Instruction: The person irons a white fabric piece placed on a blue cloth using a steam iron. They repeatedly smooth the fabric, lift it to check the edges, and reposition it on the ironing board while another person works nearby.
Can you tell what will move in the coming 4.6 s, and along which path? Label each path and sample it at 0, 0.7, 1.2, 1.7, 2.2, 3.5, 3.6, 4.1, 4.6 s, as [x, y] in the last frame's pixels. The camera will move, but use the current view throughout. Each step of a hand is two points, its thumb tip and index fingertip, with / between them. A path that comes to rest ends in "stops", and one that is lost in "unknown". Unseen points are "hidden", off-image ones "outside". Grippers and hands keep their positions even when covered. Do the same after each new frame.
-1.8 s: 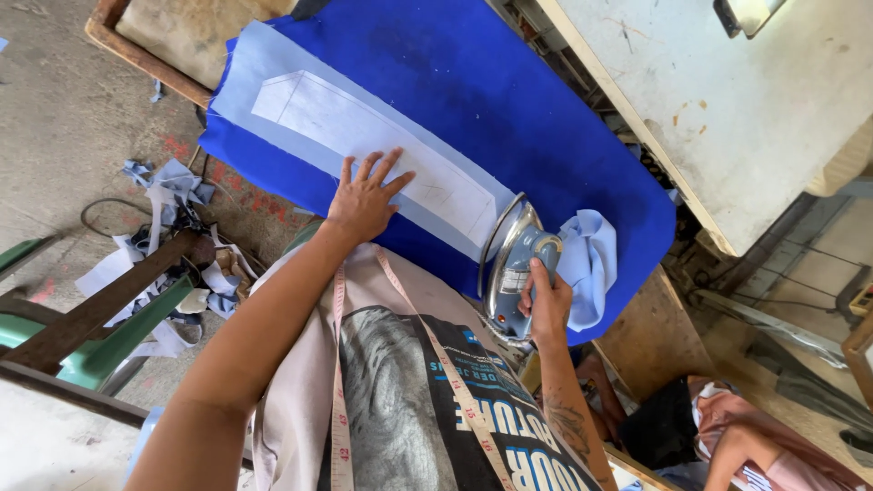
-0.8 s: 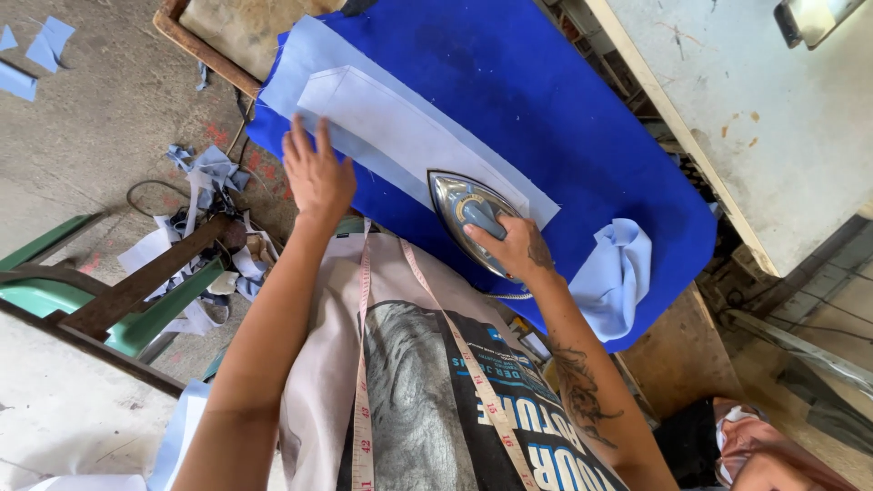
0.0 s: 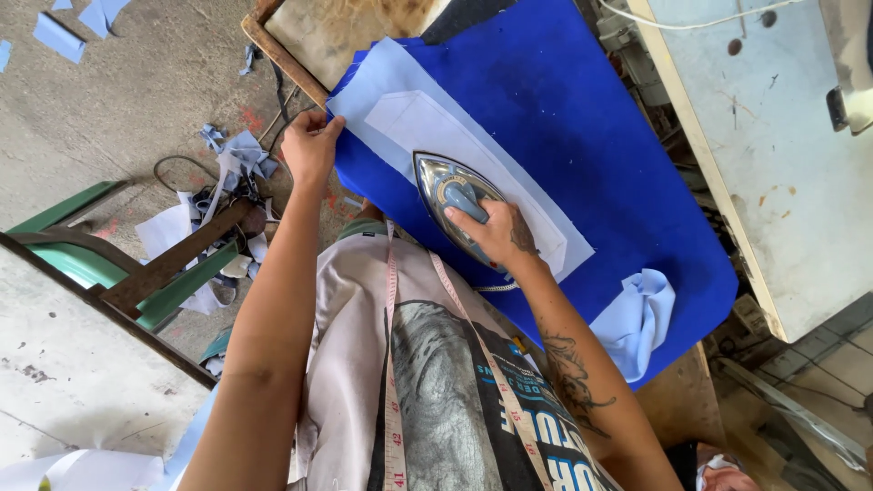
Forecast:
blue and chrome steam iron: [458, 203] [417, 163] [393, 139] [428, 170] [394, 135] [449, 160] [450, 158] [401, 116] [409, 160]
light blue fabric strip with white collar interfacing: [464, 165] [454, 153] [453, 156] [449, 150] [456, 158] stops
left hand: [340, 119]/[328, 120] [332, 96]/[331, 94] [325, 98]/[326, 99] [322, 100]/[318, 97] [335, 110]/[333, 126] [349, 113]/[329, 123] [354, 114]/[337, 124] [342, 115]/[337, 116] [342, 110]/[332, 111]
right hand: [446, 211]/[471, 231] [397, 167]/[429, 189] [379, 142]/[411, 169] [409, 175]/[442, 198] [376, 143]/[410, 170] [438, 153]/[458, 190] [437, 153]/[457, 188] [382, 114]/[415, 148] [392, 170]/[431, 193]

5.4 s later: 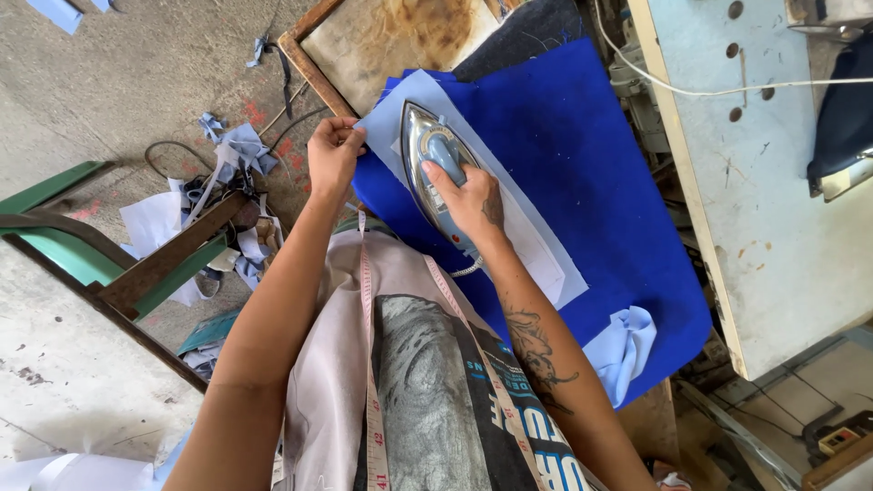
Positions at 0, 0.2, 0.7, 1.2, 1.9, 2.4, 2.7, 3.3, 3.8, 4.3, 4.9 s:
blue and chrome steam iron: [438, 165] [455, 186] [498, 236] [478, 220] [419, 167] [435, 195] [445, 206] [418, 155] [453, 184] [491, 246] [477, 210]
left hand: [360, 130]/[356, 123] [357, 127]/[357, 120] [390, 142]/[374, 121] [379, 144]/[377, 125] [358, 141]/[348, 131] [356, 139]/[348, 124] [356, 145]/[346, 130] [362, 143]/[349, 125] [383, 153]/[358, 129] [392, 157]/[372, 153] [401, 132]/[374, 126]
right hand: [420, 164]/[449, 198] [438, 185]/[470, 218] [486, 242]/[513, 274] [464, 228]/[499, 256] [404, 177]/[435, 197] [416, 201]/[445, 224] [426, 217]/[454, 238] [403, 145]/[427, 177] [441, 181]/[458, 217] [483, 242]/[493, 275] [465, 206]/[477, 239]

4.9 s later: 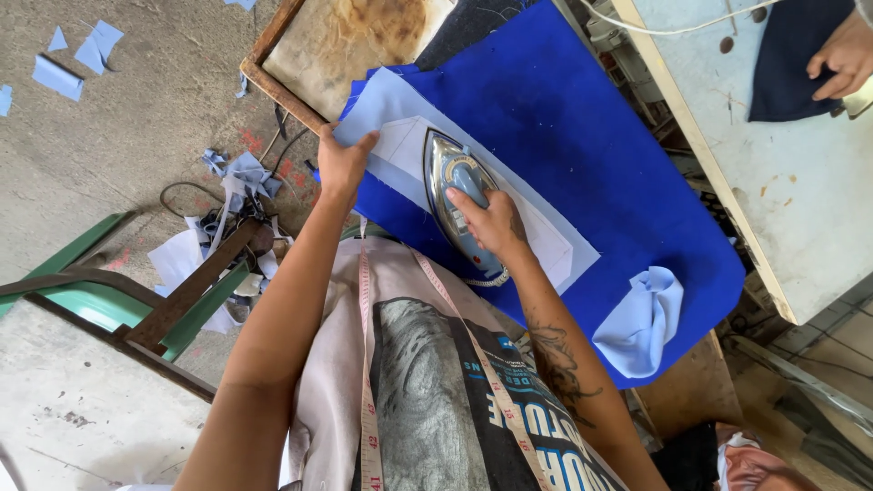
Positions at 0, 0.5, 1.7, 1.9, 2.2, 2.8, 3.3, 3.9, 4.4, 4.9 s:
blue and chrome steam iron: [460, 195] [442, 165] [542, 232] [550, 252] [572, 271] [560, 300] [550, 327] [549, 356] [569, 308] [555, 281]
light blue fabric strip with white collar interfacing: [467, 177] [468, 181] [471, 189] [472, 188] [471, 187] [466, 190] [462, 191] [467, 190] stops
left hand: [374, 131]/[348, 131] [376, 132]/[358, 132] [394, 165]/[386, 168] [390, 170]/[383, 175] [392, 172]/[386, 176] [389, 173]/[379, 190] [383, 173]/[371, 190] [386, 174]/[373, 196] [400, 169]/[393, 182] [399, 179]/[386, 164]
right hand: [447, 193]/[466, 224] [425, 164]/[445, 195] [543, 223]/[533, 259] [556, 243]/[544, 278] [581, 260]/[563, 293] [570, 295]/[551, 324] [562, 323]/[541, 350] [555, 356]/[542, 380] [568, 309]/[568, 328] [556, 305]/[561, 298]

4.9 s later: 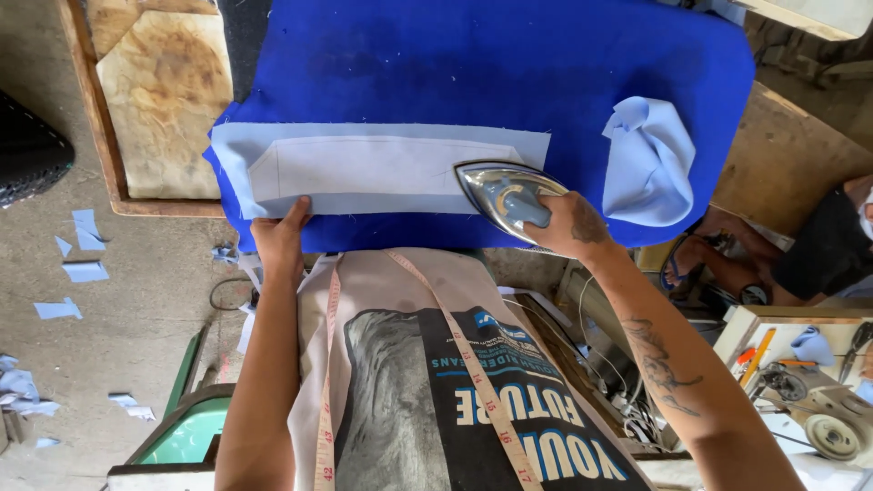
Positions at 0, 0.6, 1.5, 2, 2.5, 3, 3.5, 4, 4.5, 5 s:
blue and chrome steam iron: [513, 198] [442, 200] [323, 208] [307, 207] [360, 209] [286, 201] [264, 197] [290, 212] [253, 181] [319, 191]
light blue fabric strip with white collar interfacing: [387, 165] [386, 158] [360, 166] [355, 165] [344, 168] stops
left hand: [309, 205]/[293, 198] [287, 207]/[284, 210] [232, 212]/[233, 212] [234, 214]/[236, 213] [235, 217]/[235, 214] [234, 218]/[235, 216] [236, 215]/[241, 214] [237, 218]/[242, 216] [234, 219]/[241, 217] [249, 204]/[224, 208]
right hand: [526, 222]/[532, 209] [451, 231]/[458, 207] [333, 232]/[347, 217] [324, 231]/[340, 215] [373, 229]/[396, 220] [306, 224]/[328, 215] [284, 221]/[304, 214] [304, 234]/[325, 227] [263, 206]/[286, 198] [330, 212]/[351, 209]

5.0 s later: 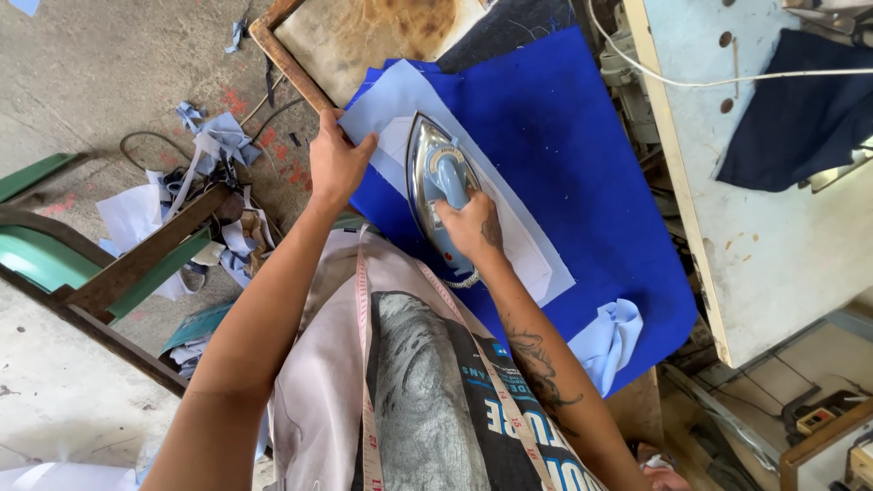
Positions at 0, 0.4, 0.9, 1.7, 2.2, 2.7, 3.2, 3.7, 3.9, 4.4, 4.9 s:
blue and chrome steam iron: [442, 184] [452, 215] [415, 175] [427, 157] [449, 178] [449, 186] [470, 188] [526, 250] [533, 266] [533, 310] [517, 339]
left hand: [370, 137]/[345, 120] [357, 132]/[350, 137] [347, 130]/[348, 133] [344, 132]/[349, 133] [368, 131]/[352, 132] [352, 130]/[349, 138] [340, 124]/[336, 123] [401, 154]/[391, 145] [412, 163]/[404, 154] [397, 161]/[387, 159] [410, 187]/[391, 204]
right hand: [438, 206]/[446, 217] [448, 236]/[460, 243] [417, 200]/[431, 200] [423, 179]/[431, 185] [448, 198]/[453, 206] [443, 203]/[451, 210] [461, 207]/[460, 213] [518, 260]/[511, 269] [525, 278]/[518, 287] [527, 321]/[525, 328] [525, 352]/[517, 358]

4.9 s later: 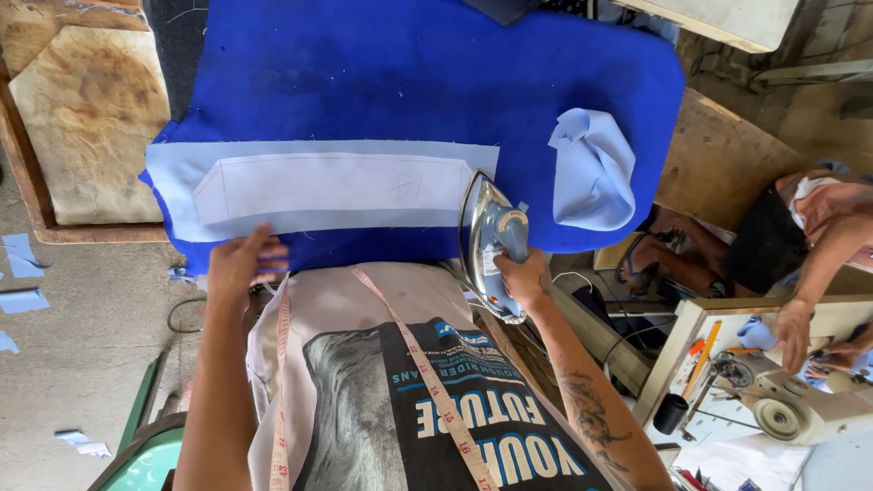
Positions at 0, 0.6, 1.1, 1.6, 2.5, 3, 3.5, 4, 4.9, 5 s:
blue and chrome steam iron: [494, 243] [509, 267] [517, 277] [519, 269] [511, 263] [511, 257] [496, 216] [493, 187] [509, 237] [509, 236]
light blue fabric strip with white collar interfacing: [329, 184] [329, 184] [329, 184] [329, 184] [337, 174] [348, 175] [348, 175] [348, 175] [335, 187] [330, 189]
left hand: [265, 224]/[274, 246] [415, 190]/[424, 182] [448, 175]/[471, 169] [459, 171]/[478, 168] [488, 163]/[478, 149] [446, 135]/[453, 118] [309, 161]/[299, 130] [261, 161]/[249, 134] [175, 203]/[165, 206] [170, 209]/[164, 214]
right hand: [509, 247]/[508, 257] [513, 282]/[520, 291] [508, 298]/[519, 307] [511, 285]/[525, 295] [504, 277]/[524, 294] [504, 270]/[518, 279] [490, 227]/[500, 229] [497, 191]/[502, 195] [517, 252]/[524, 259] [516, 252]/[523, 259]

